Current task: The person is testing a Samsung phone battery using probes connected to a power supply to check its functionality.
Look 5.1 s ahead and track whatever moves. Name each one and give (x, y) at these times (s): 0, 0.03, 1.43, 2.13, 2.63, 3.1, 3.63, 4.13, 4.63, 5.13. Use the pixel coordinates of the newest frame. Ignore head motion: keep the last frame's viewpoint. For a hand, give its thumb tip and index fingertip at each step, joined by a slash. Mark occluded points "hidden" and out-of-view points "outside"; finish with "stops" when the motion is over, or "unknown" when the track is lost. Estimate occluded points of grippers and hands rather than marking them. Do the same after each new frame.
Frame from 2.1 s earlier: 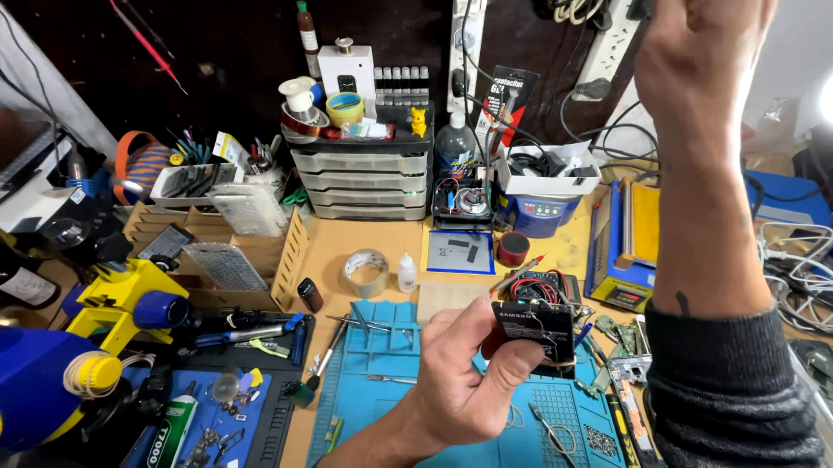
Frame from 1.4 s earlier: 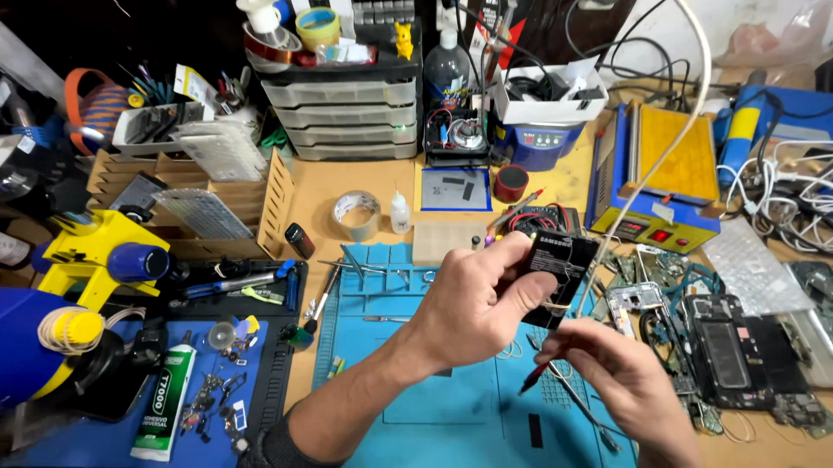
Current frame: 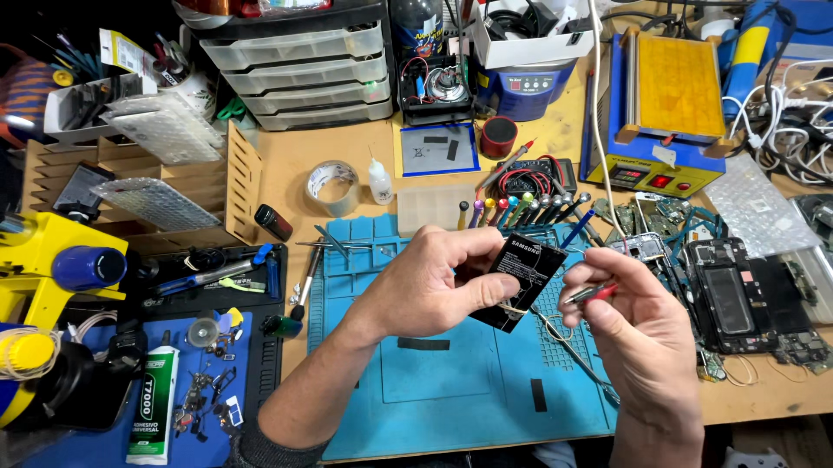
black Samsung phone battery: (523, 279) (523, 279) (532, 294) (534, 288) (528, 277) (507, 240) (526, 243) (538, 260) (532, 254) (526, 250)
white power cable with red and black alligator clips: (592, 292) (592, 294) (598, 287) (586, 283) (522, 223) (556, 240) (570, 244) (565, 251) (562, 245) (559, 251)
left hand: (517, 283)/(485, 290) (517, 284)/(486, 290) (523, 301)/(501, 300) (523, 296)/(498, 295) (518, 289)/(500, 284) (503, 253)/(492, 256) (522, 259)/(498, 267) (520, 265)/(505, 282) (517, 260)/(501, 275) (521, 264)/(499, 268)
right hand: (593, 303)/(589, 256) (591, 306)/(590, 258) (599, 272)/(591, 283) (591, 276)/(586, 271) (538, 279)/(537, 219) (573, 317)/(552, 302) (588, 284)/(571, 270) (565, 265)/(565, 274) (548, 276)/(558, 252) (552, 308)/(560, 288)

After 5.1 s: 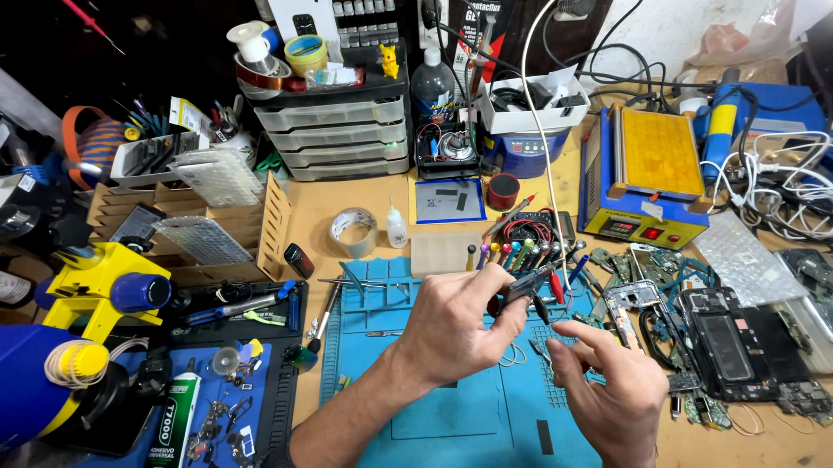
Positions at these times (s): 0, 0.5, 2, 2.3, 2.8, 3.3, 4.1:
black Samsung phone battery: (526, 285) (497, 261) (502, 283) (504, 284) (513, 288) stops
white power cable with red and black alligator clips: (554, 286) (529, 265) (537, 293) (539, 294) stops
left hand: (522, 297)/(503, 300) (497, 276)/(480, 273) (505, 296)/(495, 283) (508, 298)/(495, 285) (510, 301)/(502, 290) stops
right hand: (553, 342)/(560, 324) (505, 378)/(512, 373) (502, 374)/(504, 373) (520, 366)/(519, 371) (537, 303)/(549, 293) (546, 301)/(549, 292) (549, 305)/(552, 295)

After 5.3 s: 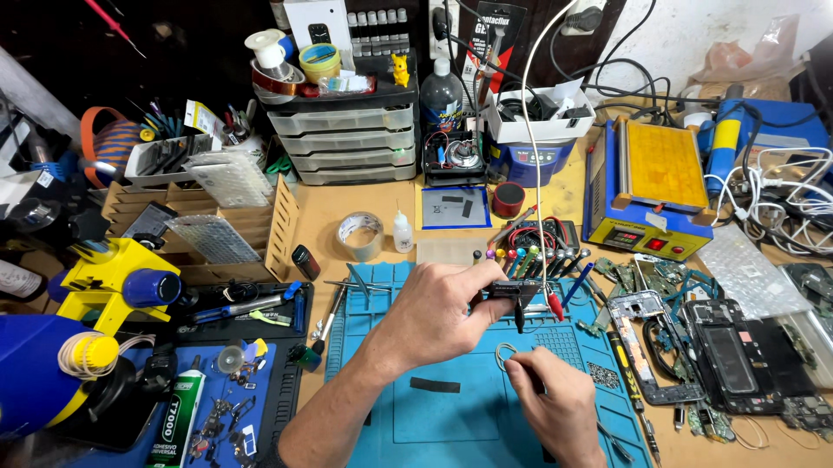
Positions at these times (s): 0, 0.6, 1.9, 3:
right hand: (510, 364)/(511, 368) (494, 367)/(497, 371) (495, 367)/(499, 371) (552, 356)/(556, 349)

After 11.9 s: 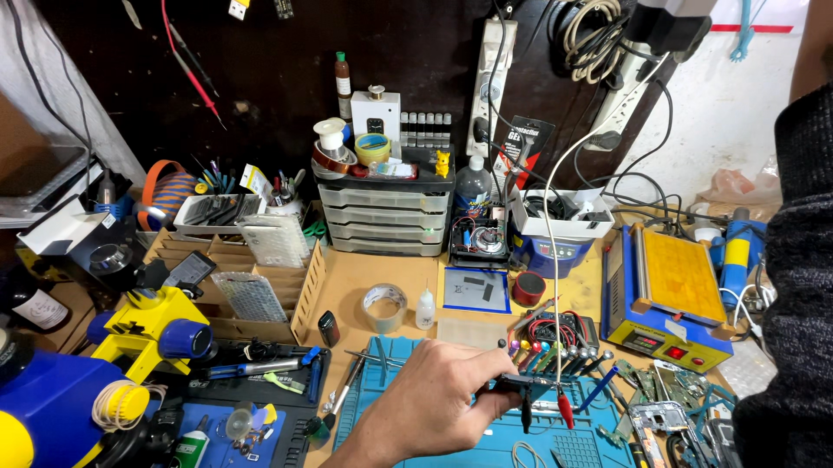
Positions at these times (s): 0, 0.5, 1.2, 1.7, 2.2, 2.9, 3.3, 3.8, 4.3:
black Samsung phone battery: (523, 382) (520, 384) (510, 368) (528, 277) (514, 288) (524, 289) stops
white power cable with red and black alligator clips: (562, 402) (559, 405) (549, 390) (559, 285) (533, 294) (541, 296) stops
left hand: (512, 399)/(506, 388) (507, 401)/(502, 390) (499, 387)/(499, 369) (517, 290)/(506, 292) (509, 292)/(507, 294) (513, 297)/(514, 296) (541, 305)/(537, 307) outside outside

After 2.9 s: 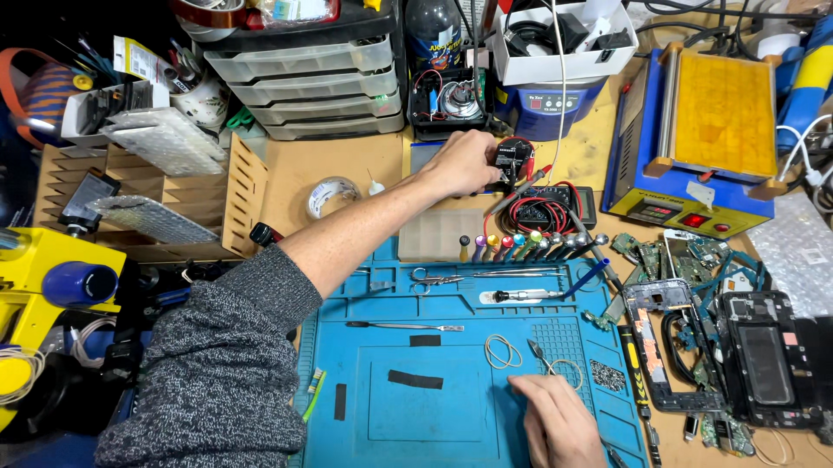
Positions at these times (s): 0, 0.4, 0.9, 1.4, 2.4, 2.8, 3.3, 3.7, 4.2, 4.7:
beige rubber bands: (502, 352) (502, 352) (502, 352) (502, 352) (530, 380) (532, 368) (601, 306) hidden hidden hidden
left hand: (497, 175)/(498, 172) (517, 194)/(512, 197) (426, 416)/(418, 422) (442, 418)/(435, 416) (524, 367)/(524, 378) (539, 386)/(529, 358) (520, 372)/(517, 343) (515, 376)/(517, 360) (488, 425)/(485, 420) (460, 424)/(457, 423)
right hand: (529, 400)/(510, 378) (528, 403)/(510, 384) (508, 413)/(512, 414) (574, 379)/(581, 359) (534, 367)/(539, 372) (547, 369)/(546, 365) (597, 303)/(597, 298) (598, 265)/(587, 252) (608, 247)/(617, 221) (618, 297)/(628, 292)

